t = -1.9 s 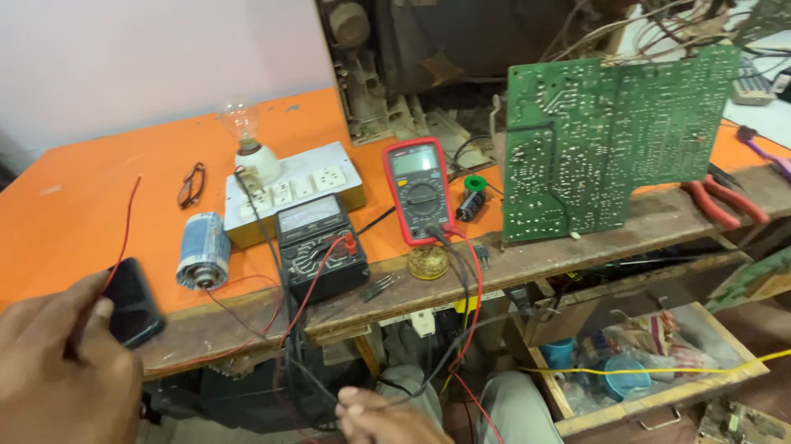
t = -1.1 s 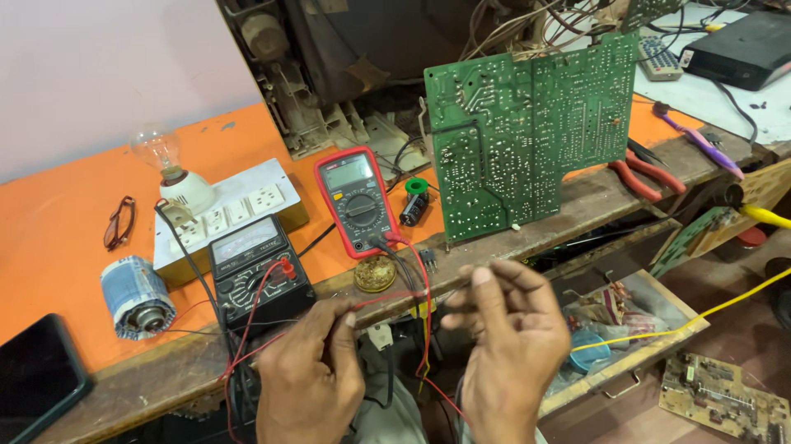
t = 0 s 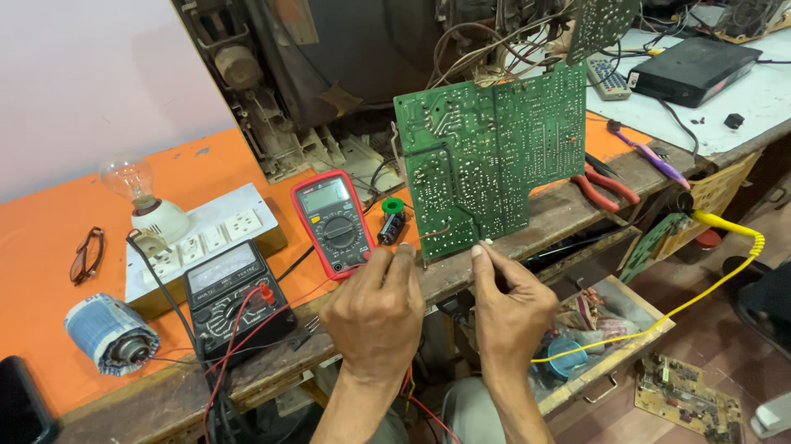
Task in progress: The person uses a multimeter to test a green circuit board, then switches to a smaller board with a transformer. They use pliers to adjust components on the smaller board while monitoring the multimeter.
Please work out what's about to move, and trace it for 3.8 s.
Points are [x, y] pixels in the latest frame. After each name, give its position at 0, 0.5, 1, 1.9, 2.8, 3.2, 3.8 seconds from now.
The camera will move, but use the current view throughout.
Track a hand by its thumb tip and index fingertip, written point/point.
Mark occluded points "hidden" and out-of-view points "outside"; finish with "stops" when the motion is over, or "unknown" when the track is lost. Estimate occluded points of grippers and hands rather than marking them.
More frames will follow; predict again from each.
thin black test wire: [476, 241] [464, 240] stops
left hand: [408, 257]/[404, 250] [420, 255]/[412, 248] [420, 249]/[412, 249] [421, 249]/[413, 249] [420, 250]/[413, 250] [415, 252]/[407, 254] [425, 251]/[416, 246]
right hand: [479, 250]/[485, 238] [467, 246]/[472, 239] [464, 245]/[468, 237] stops

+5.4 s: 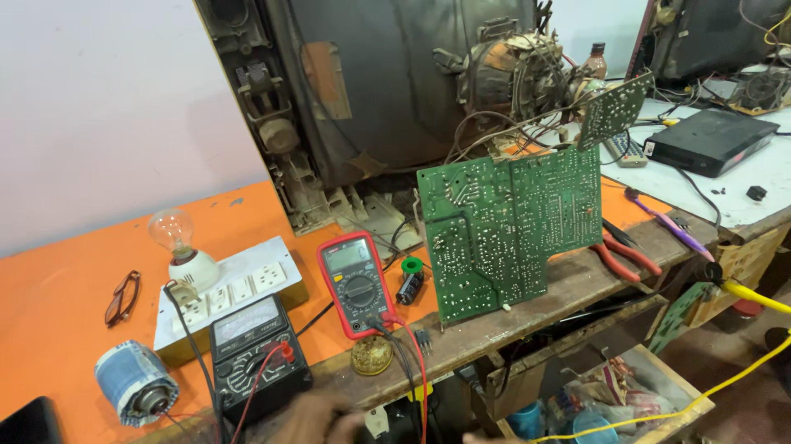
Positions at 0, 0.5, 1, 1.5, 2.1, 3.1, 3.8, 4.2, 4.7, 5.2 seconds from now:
red-handled long-nose pliers: [622, 254] [622, 254] [622, 254] [608, 247] [631, 250] [505, 418] [501, 412] [504, 411] [504, 411] [646, 327]
black three-legged transistor: hidden [458, 403] [453, 395] [464, 362] hidden [440, 315] [442, 322] [449, 323] [450, 323] [413, 319]
left hand: [371, 405]/[351, 393] [456, 408]/[453, 388] [445, 403]/[442, 382] [451, 355]/[446, 336] [442, 322]/[446, 305] [434, 304]/[443, 287] [437, 311]/[451, 295] [444, 313]/[457, 297] [445, 314]/[457, 301] [397, 300]/[409, 290]
right hand: outside/[450, 419] [479, 409]/[469, 383] [517, 376]/[498, 370] [594, 251]/[618, 246] [615, 256]/[631, 253] outside [527, 441]/[488, 440] [527, 434]/[488, 436] [523, 440]/outside [638, 350]/[640, 326]

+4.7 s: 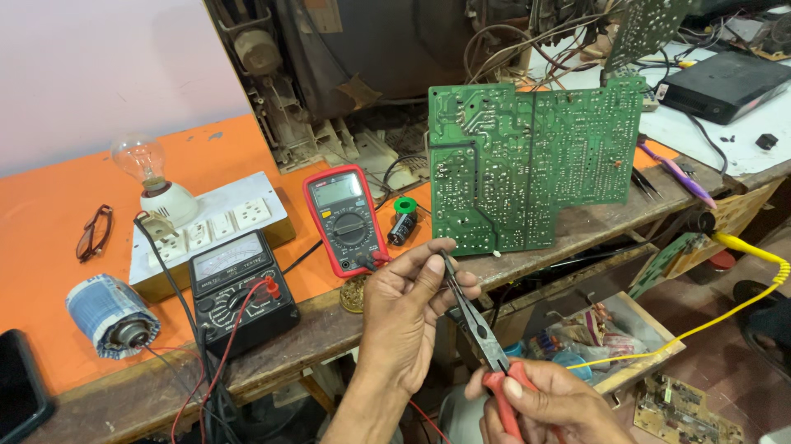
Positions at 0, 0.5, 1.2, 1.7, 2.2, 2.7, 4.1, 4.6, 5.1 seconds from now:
large green circuit board: [533, 164] [533, 164] [533, 164] [549, 156] [550, 153] [535, 171] [510, 205] [503, 211] [506, 213]
red-handled long-nose pliers: [494, 355] [639, 278] [633, 189] [640, 192] [650, 196] stops
black three-legged transistor: [446, 264] [401, 262] [388, 123] [410, 117] hidden hidden hidden [458, 177] hidden
left hand: [438, 258]/[452, 245] [388, 242]/[401, 233] [419, 125]/[404, 110] [435, 124]/[425, 106] [437, 143]/[436, 124] [547, 241]/[551, 225] [436, 203]/[449, 195] [473, 188]/[474, 165] [462, 191]/[473, 176]
right hand: [511, 382]/[476, 390] [630, 300]/[633, 278] [636, 194]/[637, 178] [628, 142]/[641, 110] [621, 148]/[633, 119] [609, 133]/[562, 153] [605, 238]/[596, 229] [600, 240]/[594, 231] [597, 241]/[595, 229]

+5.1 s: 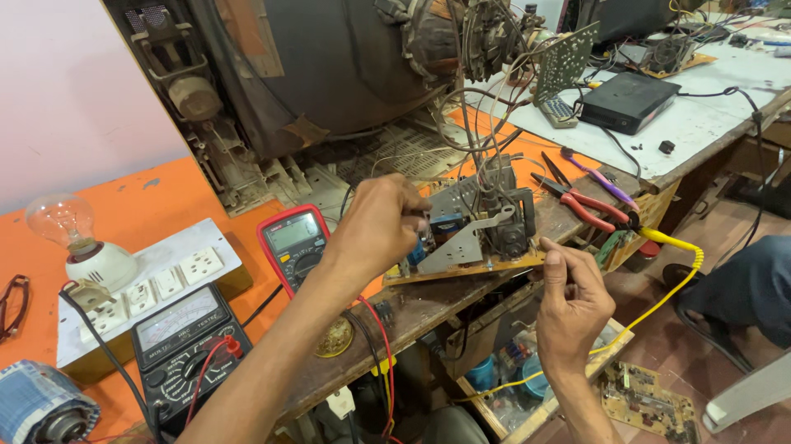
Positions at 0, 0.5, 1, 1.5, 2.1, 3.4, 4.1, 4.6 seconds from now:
left hand: [421, 220]/[429, 204] [427, 231]/[451, 221] [446, 236]/[457, 223] [448, 234]/[458, 223] [447, 238]/[459, 226] [453, 237]/[459, 224] [450, 238]/[460, 224] [436, 244]/[449, 232]
right hand: [550, 252]/[546, 240] [550, 253]/[546, 243] [549, 253]/[547, 243] [550, 255]/[548, 243] [549, 253]/[549, 244] [548, 256]/[548, 245] [546, 258]/[542, 246] [520, 271]/[542, 245]

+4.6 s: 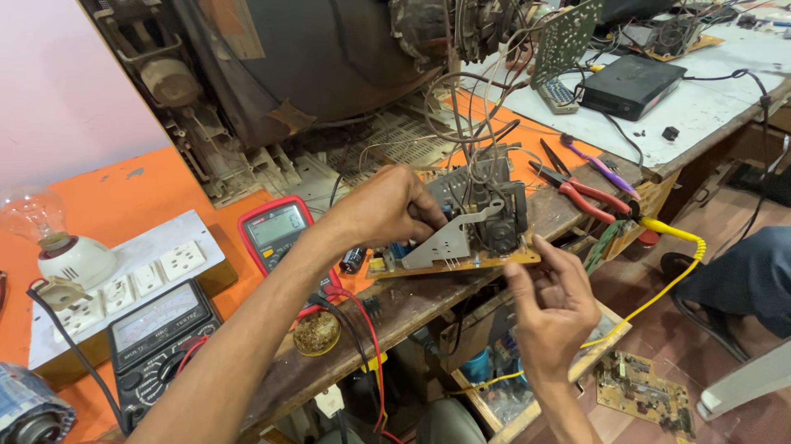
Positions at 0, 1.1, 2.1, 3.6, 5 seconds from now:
large green circuit board: [460, 237] [458, 246] [458, 244] [460, 242] [447, 252]
right hand: [514, 264]/[538, 237] [464, 273]/[540, 232] [462, 275]/[541, 229] [464, 274]/[541, 227] [395, 304]/[400, 293]

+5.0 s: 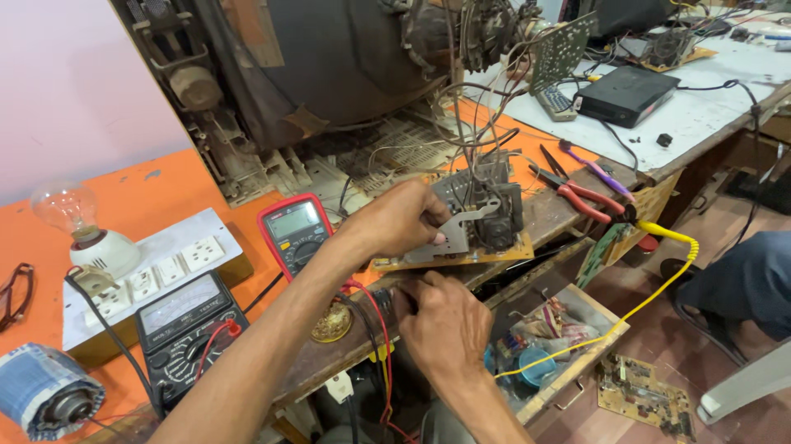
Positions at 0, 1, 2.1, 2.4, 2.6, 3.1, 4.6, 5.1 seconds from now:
large green circuit board: [462, 234] [462, 234] [462, 234] [462, 234] [462, 234] [462, 234] [462, 234] [439, 235]
left hand: [439, 243]/[449, 224] [410, 346]/[433, 328] [317, 352]/[314, 345] [309, 354]/[310, 319] [381, 268]/[387, 233] [420, 245]/[434, 221] [421, 247]/[422, 234] [421, 246]/[419, 228]
right hand: [402, 293]/[407, 283] [452, 345]/[444, 331] [438, 336]/[436, 323] [454, 318]/[449, 308] [469, 304]/[463, 295] [474, 292]/[466, 284] [471, 286]/[463, 279] [460, 287]/[454, 272]

